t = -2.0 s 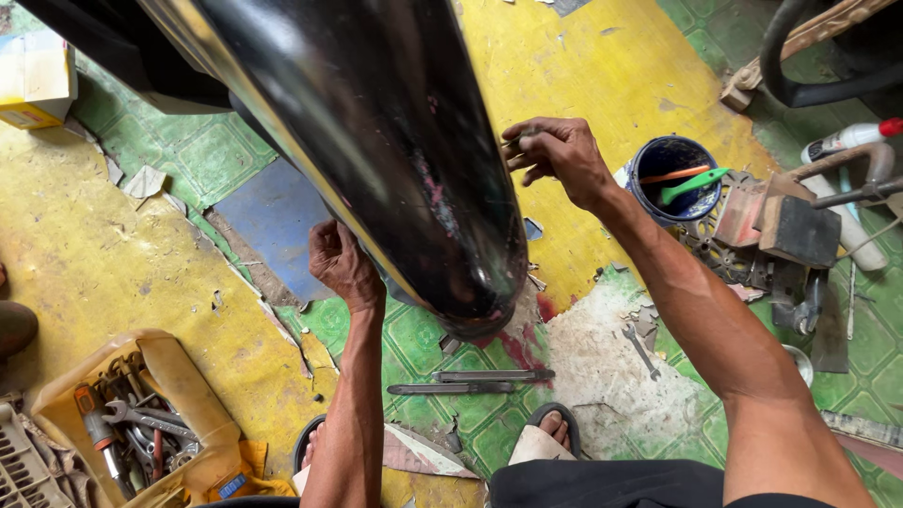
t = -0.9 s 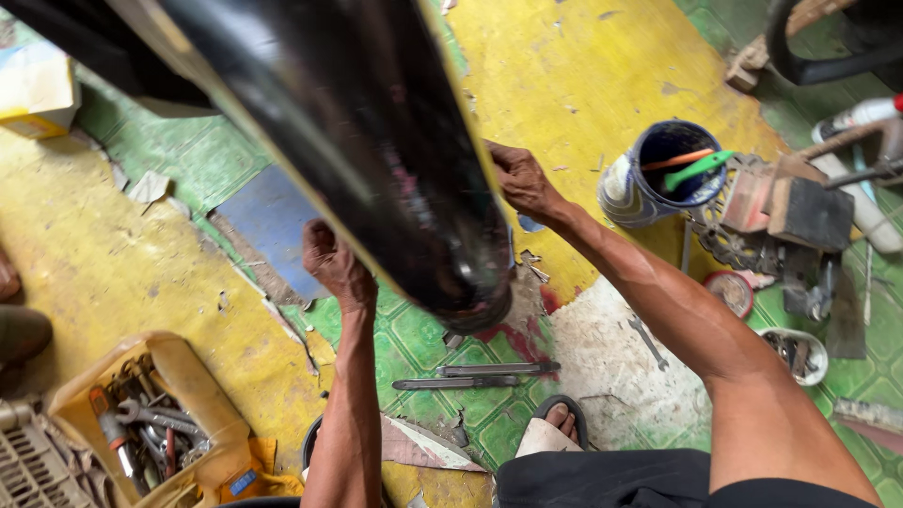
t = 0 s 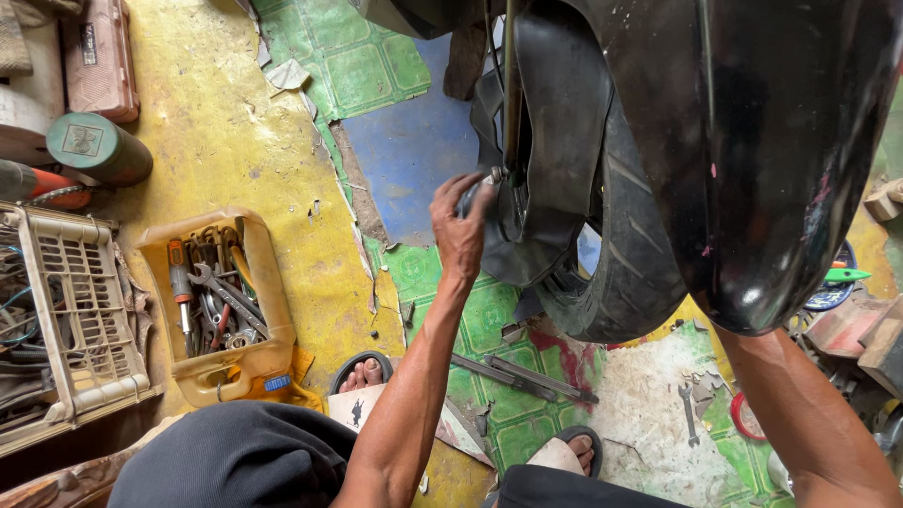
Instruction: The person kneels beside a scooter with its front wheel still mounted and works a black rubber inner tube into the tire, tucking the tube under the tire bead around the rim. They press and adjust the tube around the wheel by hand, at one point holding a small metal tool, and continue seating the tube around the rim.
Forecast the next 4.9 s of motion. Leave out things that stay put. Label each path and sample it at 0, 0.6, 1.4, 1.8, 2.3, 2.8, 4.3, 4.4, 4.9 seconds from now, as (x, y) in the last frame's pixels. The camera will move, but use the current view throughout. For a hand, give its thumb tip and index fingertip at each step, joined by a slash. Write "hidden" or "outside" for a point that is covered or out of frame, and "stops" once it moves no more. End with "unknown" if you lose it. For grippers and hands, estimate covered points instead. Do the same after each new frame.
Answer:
long offset ring wrench: (487, 190) (456, 122) (466, 147) (507, 263) (451, 104) (463, 143) (490, 194) (492, 193) (486, 229)
left hand: (487, 178)/(476, 164) (481, 112)/(480, 120) (470, 132)/(492, 141) (491, 158)/(506, 198) (434, 129)/(481, 129) (466, 164)/(492, 196) (494, 197)/(493, 181) (498, 197)/(495, 172) (485, 198)/(485, 175)
right hand: (734, 195)/(715, 160) (728, 180)/(708, 146) (708, 172)/(689, 139) (698, 173)/(680, 143) (693, 180)/(676, 152) (685, 180)/(670, 153) (717, 178)/(704, 151) (722, 175)/(710, 148) (719, 155)/(709, 128)

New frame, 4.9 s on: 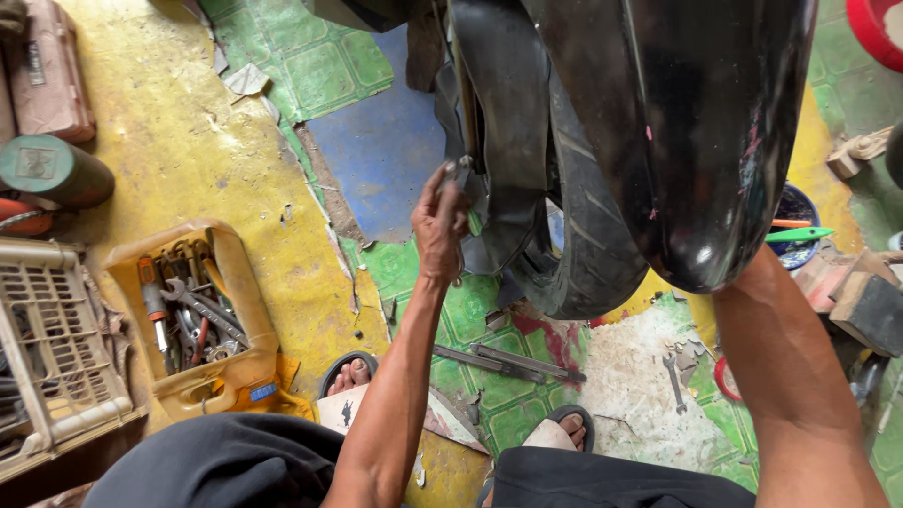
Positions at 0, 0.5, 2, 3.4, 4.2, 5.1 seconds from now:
long offset ring wrench: (459, 219) (459, 208) (468, 237) (451, 238) stops
left hand: (454, 187)/(453, 165) (461, 178)/(458, 165) (466, 174)/(466, 169) (449, 153)/(457, 153) (454, 157)/(458, 153) (451, 153)/(455, 146)
right hand: (678, 126)/(667, 100) (680, 129)/(670, 106) (669, 138)/(668, 116) (602, 144)/(604, 161) (623, 128)/(612, 131) (612, 129)/(606, 106)

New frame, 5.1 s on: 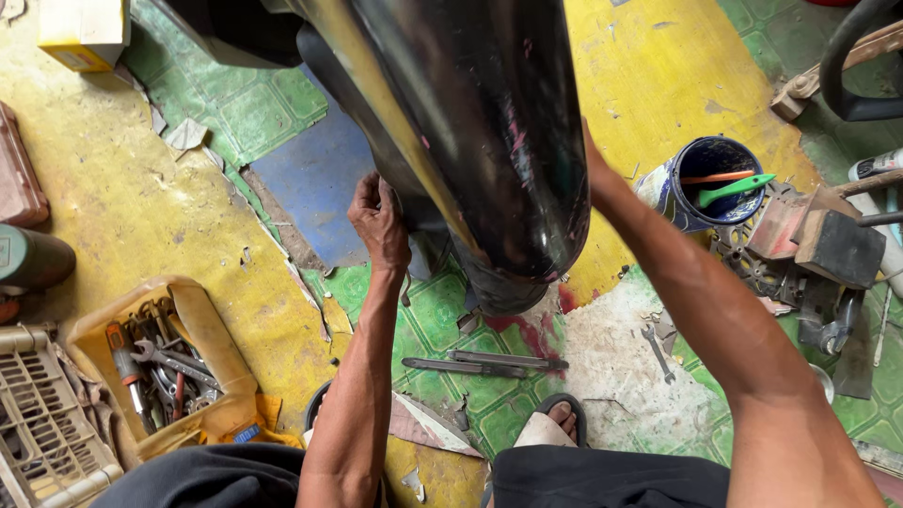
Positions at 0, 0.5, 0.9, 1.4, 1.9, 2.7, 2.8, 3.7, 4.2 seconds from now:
right hand: (530, 118)/(522, 97) (543, 133)/(522, 146) (564, 124)/(512, 125) (535, 130)/(517, 119) (539, 124)/(528, 119) unknown

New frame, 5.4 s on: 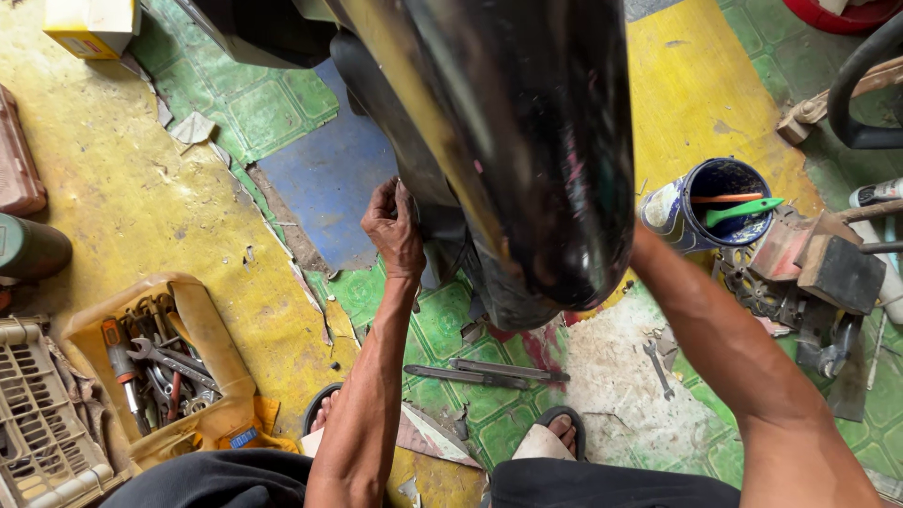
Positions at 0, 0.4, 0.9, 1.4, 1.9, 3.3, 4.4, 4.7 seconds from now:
right hand: (539, 179)/(533, 160) (544, 134)/(539, 116) (527, 174)/(519, 157) (520, 183)/(511, 164) (518, 189)/(511, 169) (547, 160)/(549, 125) (527, 178)/(516, 158) (528, 182)/(512, 169)

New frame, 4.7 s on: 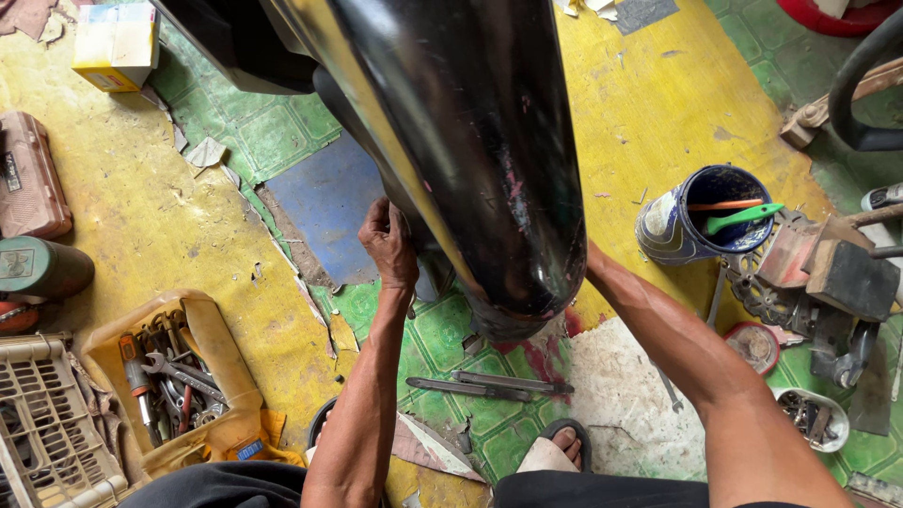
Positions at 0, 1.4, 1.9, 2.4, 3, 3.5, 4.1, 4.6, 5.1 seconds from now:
black rubber inner tube: (360, 127) (360, 127) (360, 127) (360, 127) (360, 127) (360, 127) (360, 127) (428, 162) (417, 173)
long offset ring wrench: (408, 265) hidden hidden hidden (401, 313) (445, 334) (415, 335) stops
scooter front wheel with black tire: (505, 322) (505, 322) (505, 322) (505, 322) (505, 322) (524, 173) (510, 129) (480, 136) (480, 136)
left hand: (394, 192)/(401, 185) (400, 187)/(402, 186) (399, 189)/(405, 185) (401, 193)/(405, 185) (423, 236)/(418, 245) (457, 271)/(454, 266) (408, 248)/(409, 235) (347, 186)/(324, 179) (304, 181)/(308, 182)
right hand: (522, 195)/(507, 182) (581, 178)/(559, 179) (577, 181)/(553, 186) (592, 169)/(564, 179) (509, 358)/(508, 309) (517, 331)/(523, 306) (592, 261)/(589, 231) (565, 204)/(591, 155) (560, 133)/(587, 74)

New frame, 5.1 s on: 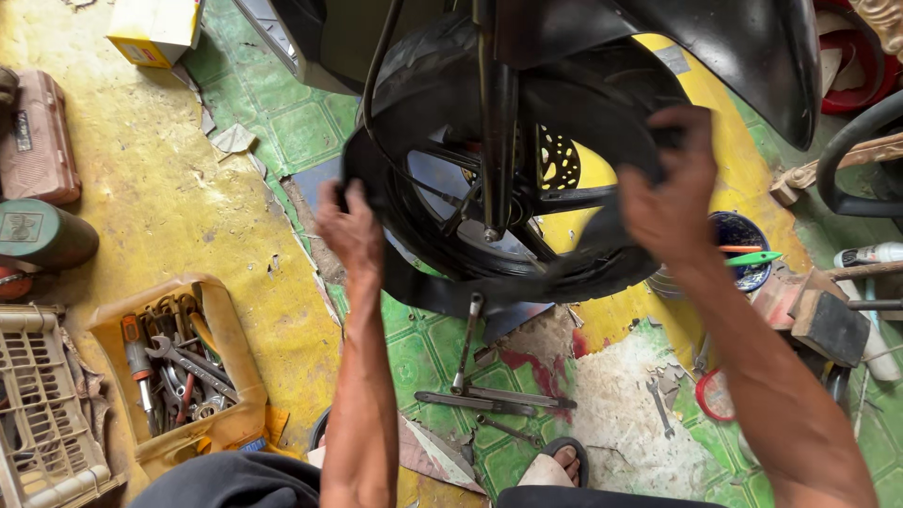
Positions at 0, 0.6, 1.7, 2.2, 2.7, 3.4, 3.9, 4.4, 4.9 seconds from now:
black rubber inner tube: (501, 183) (526, 215) (481, 223) (486, 226) (480, 224) (467, 210) (470, 217) stops
left hand: (351, 178)/(354, 180) (370, 186)/(347, 188) (383, 142)/(343, 98) (319, 229)/(325, 231) (432, 311)/(435, 277) (398, 256)/(416, 230) (423, 292)/(446, 247) (430, 284)/(448, 251) (442, 293)/(451, 265)
right hand: (623, 165)/(662, 115) (674, 243)/(695, 230) (606, 300)/(620, 298) (620, 298)/(640, 314) (532, 344)/(534, 324) (519, 298)/(517, 262) (521, 316)/(515, 281) (521, 293)/(516, 282) (515, 301)/(512, 277)

